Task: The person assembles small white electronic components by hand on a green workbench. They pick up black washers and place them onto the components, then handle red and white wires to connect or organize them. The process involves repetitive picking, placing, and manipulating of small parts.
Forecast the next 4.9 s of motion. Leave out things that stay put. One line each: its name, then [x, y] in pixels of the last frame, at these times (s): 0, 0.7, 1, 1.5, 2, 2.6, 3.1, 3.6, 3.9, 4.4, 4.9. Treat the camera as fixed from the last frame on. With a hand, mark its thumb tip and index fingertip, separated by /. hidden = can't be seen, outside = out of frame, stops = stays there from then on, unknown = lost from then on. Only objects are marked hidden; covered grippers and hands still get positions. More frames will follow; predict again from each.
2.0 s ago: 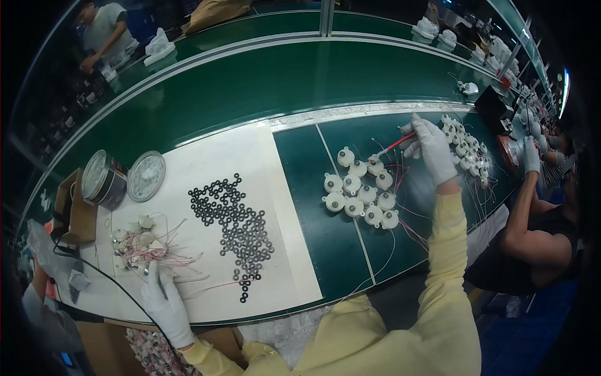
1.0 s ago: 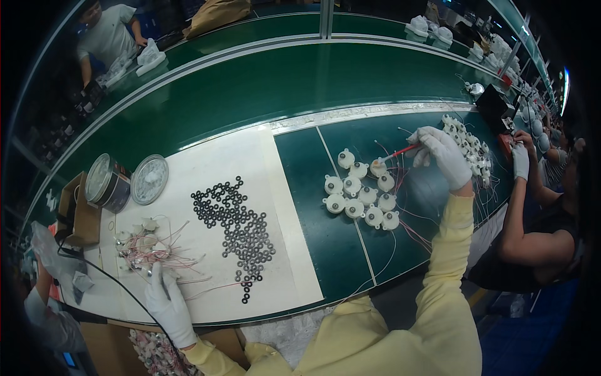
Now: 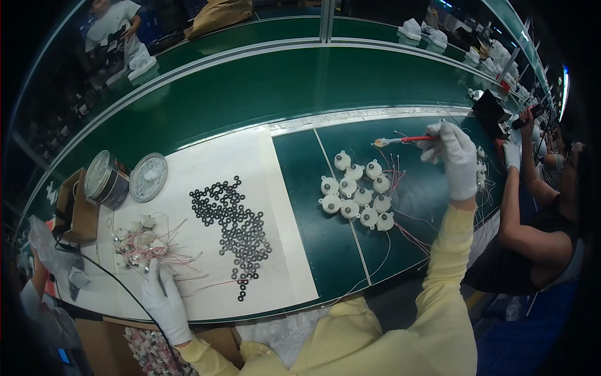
red-handled brush: [406, 140] [389, 191] [390, 193] [391, 187] [434, 196] [414, 173] [404, 184] [399, 186] [398, 188] [399, 188] [357, 213]
right hand: [442, 124]/[424, 129] [419, 183]/[407, 184] [419, 189]/[409, 190] [422, 183]/[411, 181] [458, 188]/[452, 188] [441, 183]/[430, 175] [436, 184]/[418, 183] [429, 183]/[414, 185] [433, 185]/[417, 188] [431, 184]/[415, 186] [379, 239]/[374, 231]

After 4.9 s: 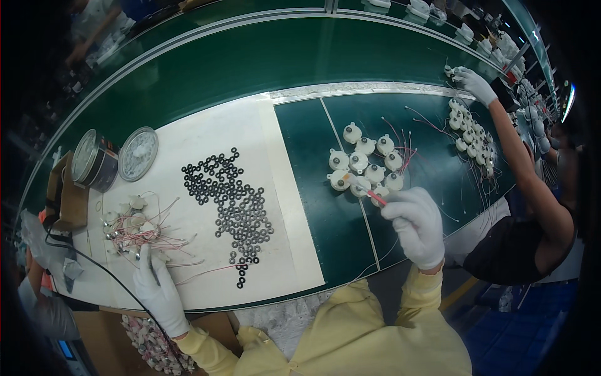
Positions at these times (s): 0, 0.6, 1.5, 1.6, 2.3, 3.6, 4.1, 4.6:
red-handled brush: [369, 192] [364, 195] [383, 195] [384, 195] [378, 198] [399, 199] [392, 203] [394, 205]
right hand: [391, 221]/[387, 212] [391, 218]/[384, 214] [409, 213]/[399, 208] [410, 213]/[400, 208] [404, 217]/[395, 209] [422, 224]/[415, 212] [418, 231]/[409, 217] [418, 232]/[408, 221]

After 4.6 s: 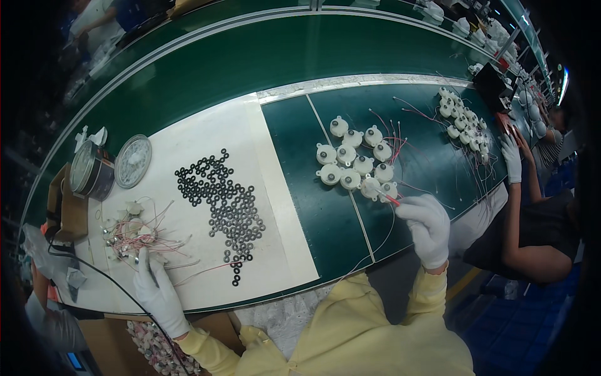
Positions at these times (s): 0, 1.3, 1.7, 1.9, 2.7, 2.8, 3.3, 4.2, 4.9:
red-handled brush: [386, 196] [393, 185] [390, 189] [391, 191] [393, 190] [394, 193] [405, 169] [406, 175] [411, 174]
right hand: [413, 222]/[401, 211] [427, 189]/[412, 183] [422, 189]/[405, 187] [424, 193]/[406, 191] [425, 193]/[410, 191] [430, 194]/[414, 192] [436, 174]/[422, 169] [434, 178]/[421, 174] [440, 176]/[427, 173]

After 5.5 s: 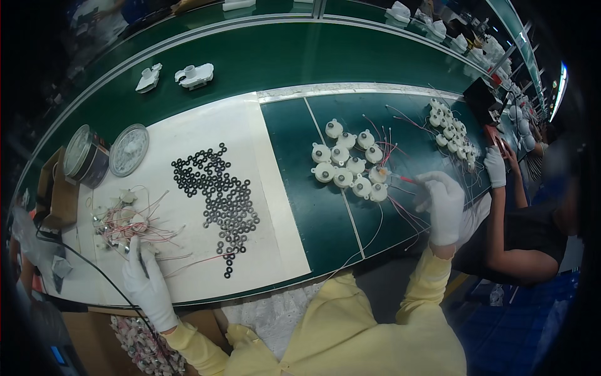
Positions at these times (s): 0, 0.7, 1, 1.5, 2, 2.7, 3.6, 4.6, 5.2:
red-handled brush: [402, 178] [399, 192] [403, 194] [378, 163] [130, 155] [138, 167] stops
cluster of white wired components: [350, 162] [350, 162] [350, 162] [350, 162] [350, 162] [350, 162] [358, 160] [436, 146] [436, 146]
left hand: [145, 255]/[134, 236] [145, 255]/[134, 236] [146, 252]/[135, 233] [157, 246]/[142, 231] [161, 236]/[143, 226] [109, 302]/[88, 280] [301, 189]/[304, 126] [342, 275]/[331, 252] [175, 247]/[152, 229]
right hand: [430, 182]/[417, 178] [428, 199]/[415, 195] [432, 202]/[420, 198] [414, 189]/[401, 172] [157, 165]/[142, 148] [314, 259]/[308, 219] [319, 235]/[324, 201] [381, 243]/[379, 214] [131, 188]/[128, 180]

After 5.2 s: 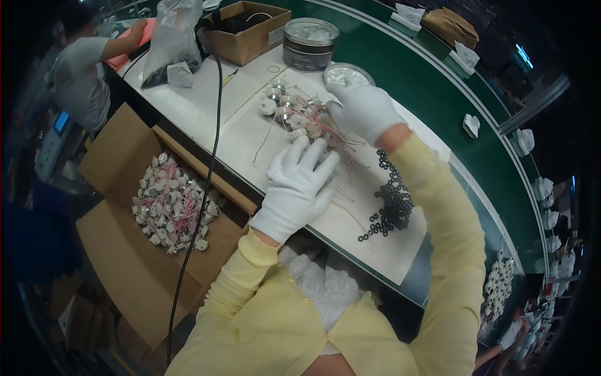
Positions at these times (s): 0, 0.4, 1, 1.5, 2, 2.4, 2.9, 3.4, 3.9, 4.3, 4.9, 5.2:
white round component with wires: hidden hidden hidden hidden hidden hidden hidden [360, 147] [442, 70] [466, 278] [434, 251] [431, 249]
left hand: [330, 180]/[335, 152] [309, 145]/[318, 123] [285, 159]/[290, 137] [333, 162]/[337, 149] [330, 151]/[330, 139] [321, 166]/[324, 154] [329, 159]/[326, 151] [330, 167]/[333, 154] [331, 171]/[335, 158] [328, 172]/[334, 155] stops
right hand: [337, 109]/[335, 101] [323, 116]/[338, 119] [351, 215]/[344, 201] [380, 212]/[384, 201] [332, 107]/[336, 101] [335, 139]/[350, 147] [346, 155]/[328, 140] [352, 148]/[342, 130] [469, 80]/[447, 76] [460, 280]/[465, 259] [444, 249]/[451, 230] [431, 252]/[434, 233]

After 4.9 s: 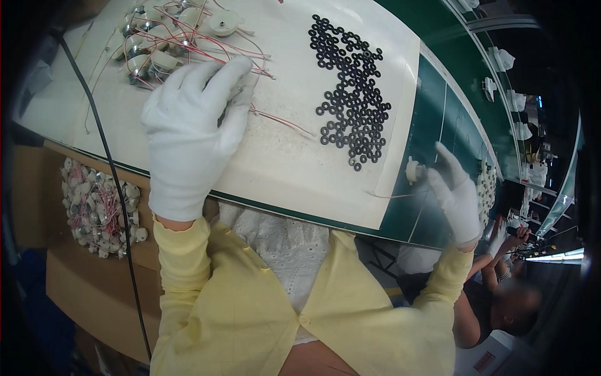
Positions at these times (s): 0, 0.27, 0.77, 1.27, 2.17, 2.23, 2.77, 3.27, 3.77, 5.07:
white round component with wires: [416, 171] [413, 172] [405, 149] [400, 143] [401, 187] [402, 188] [407, 190] [409, 190] [408, 190] [418, 182]
right hand: [429, 171]/[435, 144] [413, 175]/[415, 151] [408, 152]/[402, 134] [406, 138]/[400, 131] [397, 193]/[406, 177] [398, 195]/[407, 181] [400, 200]/[408, 184] [407, 197]/[413, 182] [407, 198]/[410, 184] [420, 177]/[416, 173]

